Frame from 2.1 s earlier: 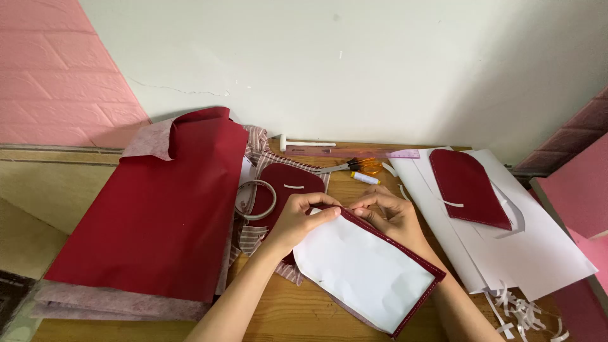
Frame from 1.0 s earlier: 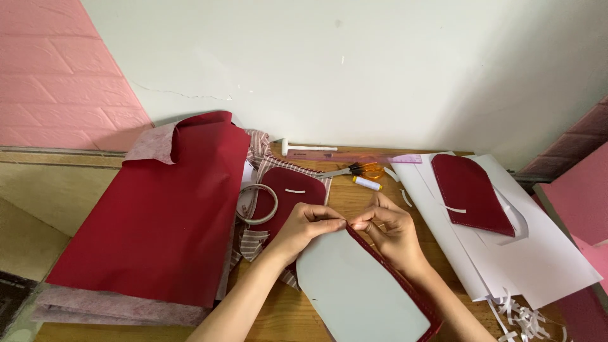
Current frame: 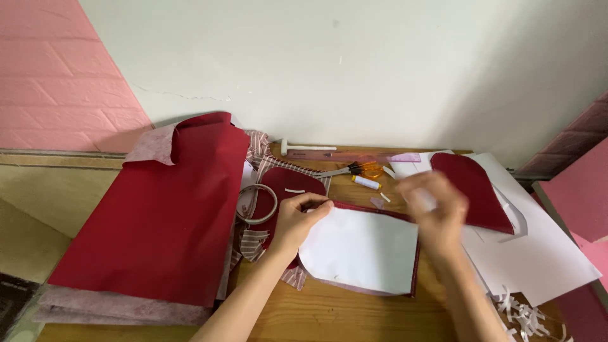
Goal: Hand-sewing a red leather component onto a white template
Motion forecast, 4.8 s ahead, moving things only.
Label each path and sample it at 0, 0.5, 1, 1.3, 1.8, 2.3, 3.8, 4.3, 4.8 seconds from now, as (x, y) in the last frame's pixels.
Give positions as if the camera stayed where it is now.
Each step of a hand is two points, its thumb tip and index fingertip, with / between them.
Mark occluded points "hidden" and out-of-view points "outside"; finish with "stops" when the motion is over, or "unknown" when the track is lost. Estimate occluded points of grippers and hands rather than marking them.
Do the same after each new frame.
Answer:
red leather piece with white template: (361, 248) (358, 242) (366, 248) (355, 240) (353, 235) (354, 233) (351, 230) (355, 278) (364, 259)
sewing needle with white thread: (396, 186) (380, 209) (351, 206) (338, 204) (340, 209) (342, 207) hidden (344, 213) (510, 171)
left hand: (335, 208)/(332, 202) (328, 203)/(329, 204) (335, 207)/(335, 205) (332, 202)/(332, 196) (333, 203)/(333, 200) (335, 204)/(335, 202) (329, 201)/(328, 197) (339, 216)/(342, 210) (336, 208)/(337, 205)
right hand: (401, 188)/(396, 190) (394, 217)/(394, 217) unknown

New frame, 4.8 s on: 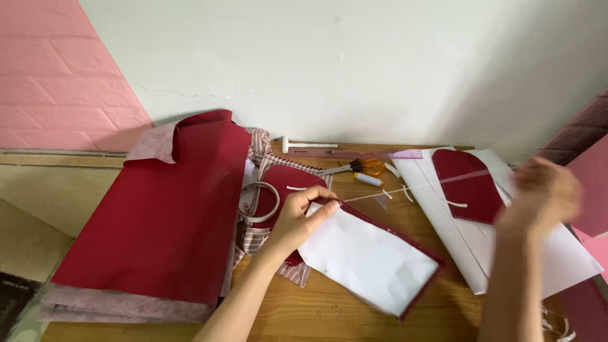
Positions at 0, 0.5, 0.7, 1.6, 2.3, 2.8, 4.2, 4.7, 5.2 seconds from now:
red leather piece with white template: (367, 257) (364, 256) (364, 255) (368, 272) (368, 282) (376, 284) (346, 224) (348, 227) (352, 225)
sewing needle with white thread: (513, 168) hidden hidden (347, 212) (352, 220) (356, 218) hidden (341, 190) (336, 200)
left hand: (338, 207)/(339, 204) (330, 201)/(332, 200) (335, 207)/(337, 201) (344, 219)/(347, 213) (348, 227)/(351, 223) (349, 223)/(349, 219) (315, 195)/(315, 193) (326, 193)/(324, 188) (331, 198)/(328, 192)
right hand: (543, 172)/(540, 167) (540, 179)/(543, 172) (409, 177)/(407, 175) (352, 216)/(354, 214) (352, 222)/(353, 221) (359, 216)/(358, 217) (535, 209)/(500, 214) (341, 194)/(343, 189) (340, 206)/(340, 203)

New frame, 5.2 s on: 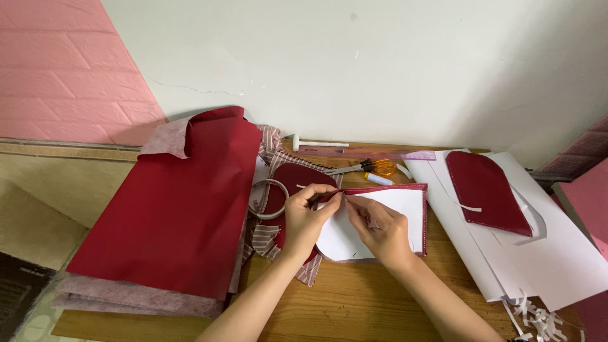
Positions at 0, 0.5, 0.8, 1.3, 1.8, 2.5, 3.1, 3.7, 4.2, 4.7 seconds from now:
red leather piece with white template: (361, 225) (363, 226) (361, 226) (370, 234) (372, 226) (373, 233) (365, 226) (369, 271) (376, 277) (358, 248)
sewing needle with white thread: (346, 199) (349, 198) (349, 199) (358, 202) (355, 199) (358, 203) (357, 204) (356, 205) (365, 210) (584, 205)
left hand: (341, 197)/(338, 191) (342, 198)/(340, 191) (343, 199)/(343, 196) (352, 207)/(358, 205) (348, 201)/(350, 195) (349, 207)/(351, 203) (335, 194)/(338, 190) (354, 210)/(346, 199) (359, 213)/(357, 209) (331, 192)/(333, 191)
right hand: (349, 205)/(349, 202) (351, 204)/(350, 201) (354, 204)/(351, 202) (362, 200)/(359, 205) (359, 202)/(355, 206) (360, 211)/(367, 227) (386, 184)/(381, 190) (361, 203)/(352, 207) (372, 198)/(367, 205) outside

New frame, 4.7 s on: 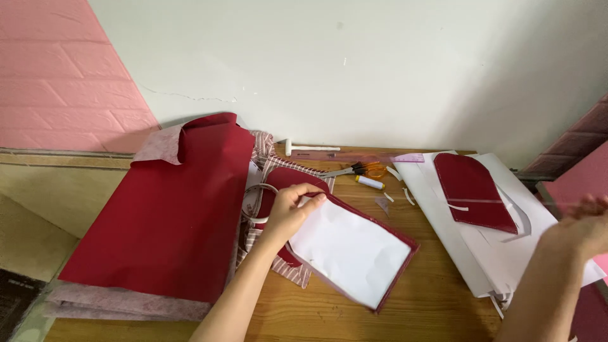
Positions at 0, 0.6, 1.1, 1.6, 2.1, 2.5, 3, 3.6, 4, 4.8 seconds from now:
red leather piece with white template: (351, 251) (366, 269) (370, 274) (369, 277) (368, 281) (366, 284) (380, 280) (373, 262) (365, 262) (354, 236)
sewing needle with white thread: (565, 203) (418, 181) (350, 210) (352, 215) (349, 216) (350, 220) (352, 211) (348, 211) (346, 212) (543, 203)
left hand: (323, 196)/(325, 195) (341, 214)/(343, 210) (343, 217)/(348, 212) (344, 220)/(348, 215) (345, 222)/(348, 218) (346, 223)/(347, 221) (352, 222)/(352, 217) (346, 215)/(345, 211) (346, 214)/(346, 211) (322, 203)/(318, 207)
right hand: (602, 206)/(602, 200) (424, 175)/(422, 171) (353, 215)/(354, 211) (354, 217)/(356, 216) (352, 220)/(352, 219) (353, 220)/(353, 220) (354, 217)/(354, 215) (388, 189)/(380, 190) (355, 216)/(351, 209) (572, 196)/(552, 183)

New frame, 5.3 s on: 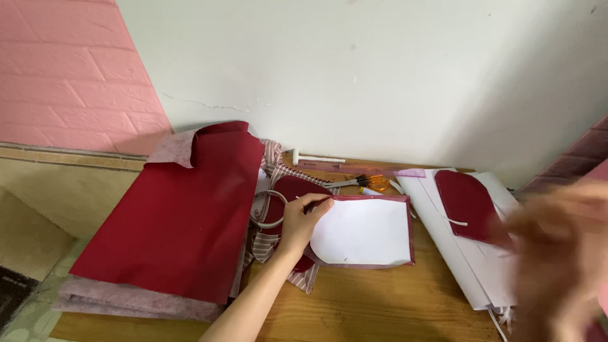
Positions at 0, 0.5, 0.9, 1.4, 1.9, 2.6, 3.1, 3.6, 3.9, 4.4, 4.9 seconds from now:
red leather piece with white template: (361, 231) (363, 239) (364, 239) (361, 235) (363, 237) (361, 239) (366, 240) (367, 236) (351, 259) (364, 278) (363, 263)
sewing needle with white thread: (421, 211) (350, 207) (348, 207) (350, 202) (347, 205) (345, 206) (347, 207) (349, 204) (348, 209) (348, 217) (560, 227)
left hand: (332, 201)/(331, 196) (332, 199)/(335, 201) (337, 204)/(338, 199) (337, 203)/(338, 196) (339, 204)/(338, 201) (341, 207)/(343, 203) (343, 209)/(345, 206) (344, 207)/(345, 203) (332, 203)/(333, 201) (347, 217)/(344, 215) (337, 211)/(336, 208)
right hand: (441, 183)/(433, 174) (352, 210)/(352, 209) (353, 209)/(351, 210) (356, 210)/(353, 205) (351, 211)/(351, 207) (351, 213)/(350, 211) (352, 209)/(348, 214) (356, 204)/(353, 209) (362, 210)/(357, 209) (356, 212)/(353, 213) (599, 225)/(595, 235)

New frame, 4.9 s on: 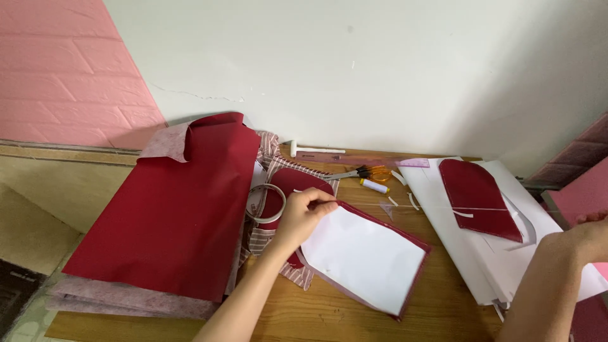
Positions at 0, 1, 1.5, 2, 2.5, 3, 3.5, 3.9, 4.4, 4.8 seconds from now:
red leather piece with white template: (363, 257) (358, 273) (358, 281) (358, 280) (360, 277) (358, 268) (354, 246) stops
sewing needle with white thread: (570, 217) (349, 213) (352, 221) (351, 220) (352, 216) (342, 214) (344, 211) (345, 209) (349, 205) (346, 202)
left hand: (335, 204)/(334, 201) (343, 214)/(347, 211) (347, 222)/(351, 219) (348, 221)/(350, 218) (349, 220)/(348, 215) (340, 210)/(336, 214) (329, 201)/(330, 199) (330, 197)/(330, 199) (330, 201)/(333, 197) (332, 201)/(332, 194)
right hand: outside/(607, 225) (352, 216)/(350, 212) (354, 221)/(354, 221) (351, 221)/(352, 220) (355, 216)/(354, 217) (348, 222)/(343, 217) unknown

